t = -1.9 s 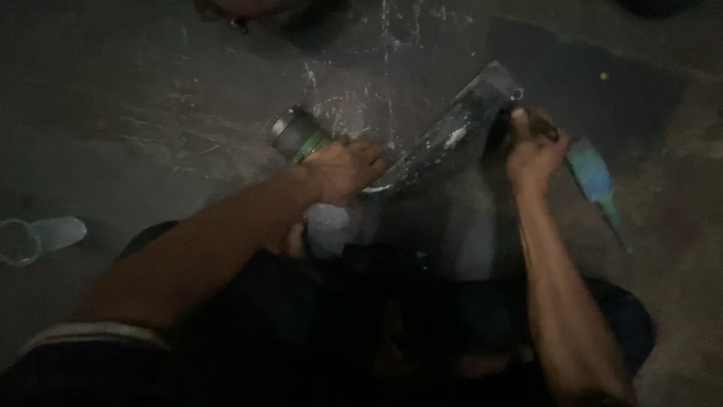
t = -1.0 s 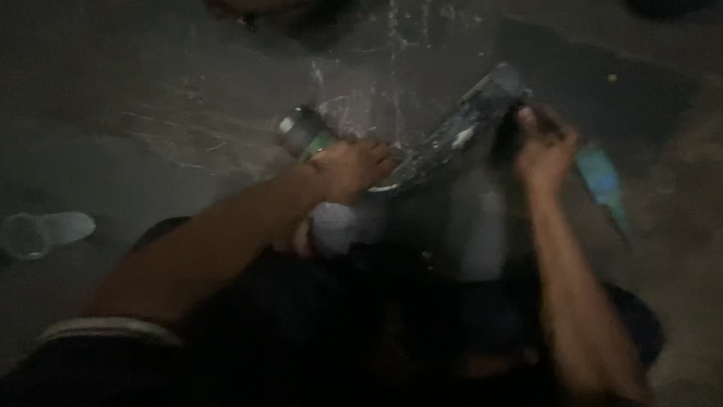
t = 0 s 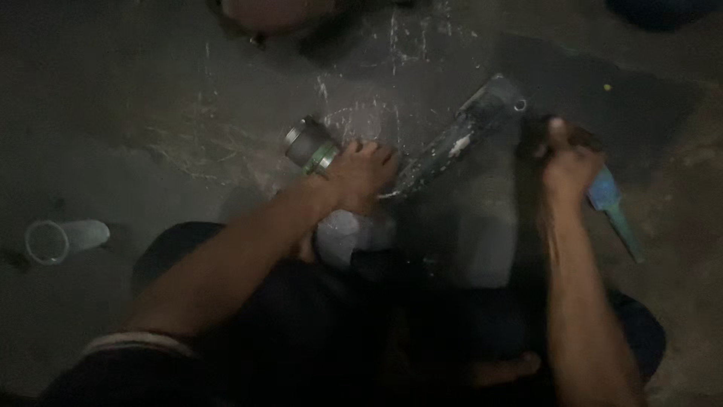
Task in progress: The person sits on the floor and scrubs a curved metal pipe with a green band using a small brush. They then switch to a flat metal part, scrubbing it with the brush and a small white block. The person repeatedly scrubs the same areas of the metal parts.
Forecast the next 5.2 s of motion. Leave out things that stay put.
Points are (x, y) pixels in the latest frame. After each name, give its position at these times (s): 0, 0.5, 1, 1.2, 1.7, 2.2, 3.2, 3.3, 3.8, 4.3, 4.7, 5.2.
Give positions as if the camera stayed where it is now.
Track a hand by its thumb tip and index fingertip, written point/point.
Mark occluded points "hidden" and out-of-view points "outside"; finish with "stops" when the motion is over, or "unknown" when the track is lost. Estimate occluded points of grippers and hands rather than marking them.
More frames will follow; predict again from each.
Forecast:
curved metal pipe with green band: (401, 184) (365, 172) (361, 158) (349, 172) (342, 212) (339, 225) (330, 231) (330, 232) (332, 229) (333, 228) (335, 232) (338, 234)
flat metal scraper blade: (577, 136) (621, 178) (610, 174) (585, 166) (506, 198) (451, 208) (445, 215) (448, 216) (439, 219) (436, 227) (444, 217) (440, 221)
left hand: (386, 223)/(397, 160) (409, 183)/(411, 140) (392, 153)/(413, 130) (392, 159)/(406, 130) (401, 229)/(389, 167) (406, 232)/(385, 188) (388, 235)/(380, 186) (386, 243)/(377, 198) (397, 237)/(382, 186) (395, 235)/(380, 191) (393, 236)/(378, 199) (393, 233)/(384, 197)
right hand: (547, 122)/(550, 146) (614, 174)/(606, 179) (594, 152)/(581, 159) (572, 155)/(558, 162) (495, 183)/(485, 190) (440, 200)/(440, 191) (437, 211)/(431, 214) (438, 204)/(436, 205) (434, 205)/(429, 217) (431, 215)/(431, 207) (430, 217)/(433, 209) (425, 220)/(427, 207)

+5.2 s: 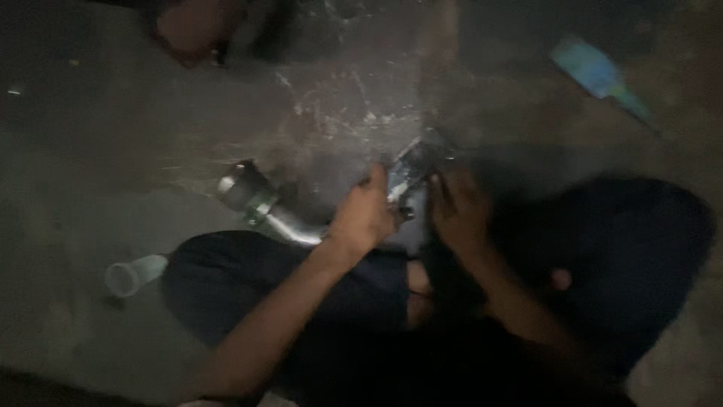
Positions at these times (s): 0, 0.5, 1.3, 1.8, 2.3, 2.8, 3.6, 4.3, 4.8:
flat metal scraper blade: (443, 187) (440, 197) (427, 206) (439, 199) (445, 188) (447, 184) (445, 183) (450, 177) (455, 171)
left hand: (395, 214)/(379, 179) (402, 218)/(381, 174) (399, 213)/(380, 170) (403, 211)/(380, 160) (400, 213)/(381, 172) (406, 212)/(381, 170) (407, 210)/(383, 166) (407, 211)/(384, 161) (402, 208)/(388, 167)
right hand: (426, 189)/(426, 176) (425, 195)/(427, 179) (421, 197)/(422, 184) (434, 183)/(436, 177) (438, 184)/(440, 184) (438, 179)/(438, 175) (441, 169)/(442, 164) (442, 171)/(439, 158) (440, 175)/(440, 171)

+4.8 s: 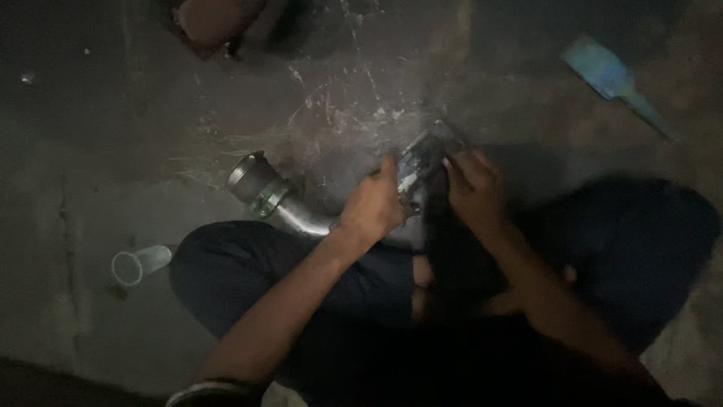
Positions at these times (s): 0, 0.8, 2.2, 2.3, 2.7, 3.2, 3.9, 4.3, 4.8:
flat metal scraper blade: (458, 170) (452, 177) (459, 167) (446, 191) (461, 171) (461, 173) (475, 157) (469, 128) (475, 127)
left hand: (405, 205)/(391, 164) (395, 203)/(391, 159) (395, 190)/(392, 156) (394, 188)/(393, 153) (398, 192)/(391, 159) (395, 196)/(394, 160) (396, 190)/(394, 166) (394, 199)/(391, 161) (400, 194)/(389, 155)
right hand: (443, 174)/(442, 169) (440, 176)/(438, 167) (449, 167)/(449, 168) (445, 172)/(445, 161) (443, 174)/(440, 156) (443, 173)/(443, 165) (453, 162)/(457, 153) (449, 142)/(473, 100) (452, 135)/(469, 146)

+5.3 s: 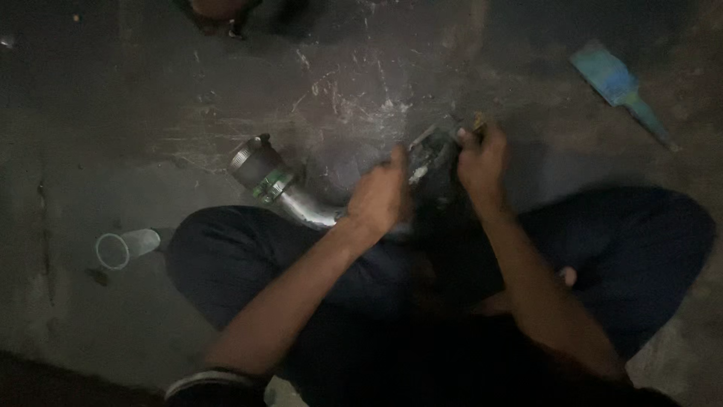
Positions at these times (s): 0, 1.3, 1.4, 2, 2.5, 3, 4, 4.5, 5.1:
flat metal scraper blade: (477, 127) (488, 133) (483, 134) (480, 132) (484, 134) (507, 129) (499, 170) stops
blue-green brush: (620, 89) (620, 89) (620, 89) (620, 89) (620, 89) (620, 89) (485, 128) (489, 123) (489, 159)
left hand: (398, 191)/(394, 156) (406, 204)/(394, 157) (409, 205)/(390, 152) (407, 204)/(389, 155) (406, 198)/(395, 144) (407, 205)/(388, 167) (400, 183)/(392, 139) (403, 189)/(395, 154) (399, 177)/(395, 135)
right hand: (455, 132)/(466, 137) (459, 139)/(468, 137) (459, 144)/(470, 151) (455, 136)/(460, 136) (459, 138)/(470, 140) (503, 155)/(514, 140) (514, 141)/(516, 138) (514, 127)/(519, 122) (504, 166)/(516, 172)

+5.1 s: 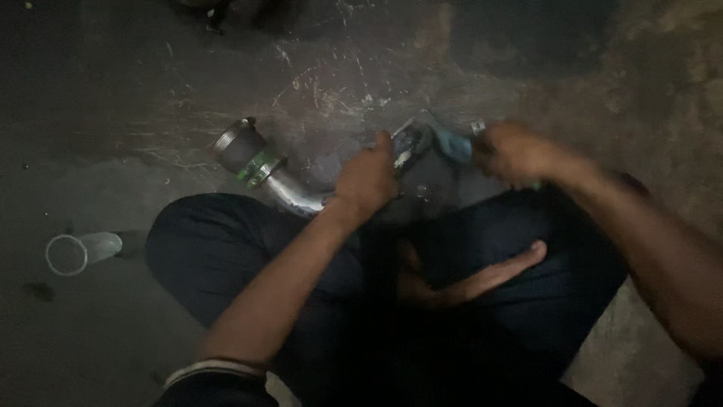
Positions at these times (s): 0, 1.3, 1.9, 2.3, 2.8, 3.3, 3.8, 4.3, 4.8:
flat metal scraper blade: (479, 131) (479, 131) (479, 131) (479, 131) (496, 135) (469, 102) (451, 98) (458, 96) (461, 88)
blue-green brush: (469, 151) (486, 132) (520, 96) (543, 136) stops
left hand: (386, 172)/(380, 132) (387, 175)/(385, 137) (390, 182)/(383, 151) (385, 185)/(381, 149) (389, 187)/(379, 148) (394, 184)/(385, 154) (396, 183)/(384, 156) (387, 182)/(386, 156) (389, 177)/(384, 155)
right hand: (481, 159)/(491, 166) (483, 126)/(496, 133) (528, 111)/(535, 98) (510, 151)/(520, 143) (491, 173)/(508, 151) (453, 131)/(461, 120) (443, 131)/(443, 131) (448, 134)/(451, 130) (444, 126)/(450, 135)

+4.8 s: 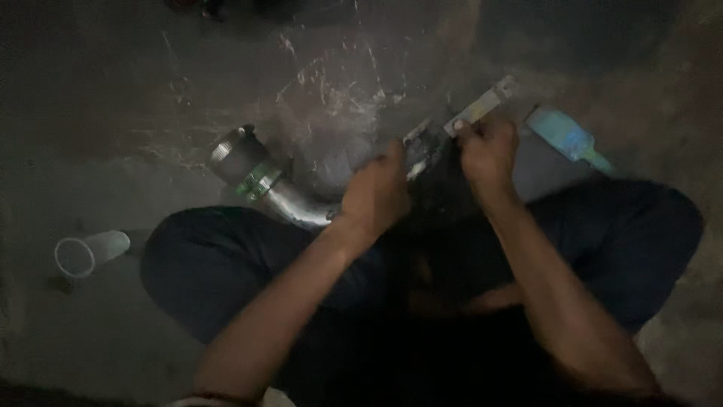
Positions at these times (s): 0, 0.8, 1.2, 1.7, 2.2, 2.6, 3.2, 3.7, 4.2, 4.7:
flat metal scraper blade: (480, 106) (472, 104) (471, 122) (465, 132) (469, 127) (470, 123) (474, 133) (473, 130) (479, 134) (484, 144)
right hand: (461, 125)/(467, 135) (451, 126)/(465, 137) (448, 127)/(468, 131) (450, 135)/(463, 138) (445, 142)/(455, 142) (447, 140)/(461, 136) (454, 141)/(461, 142) (453, 136)/(462, 145) (453, 144)/(459, 151) (457, 144)/(467, 160)

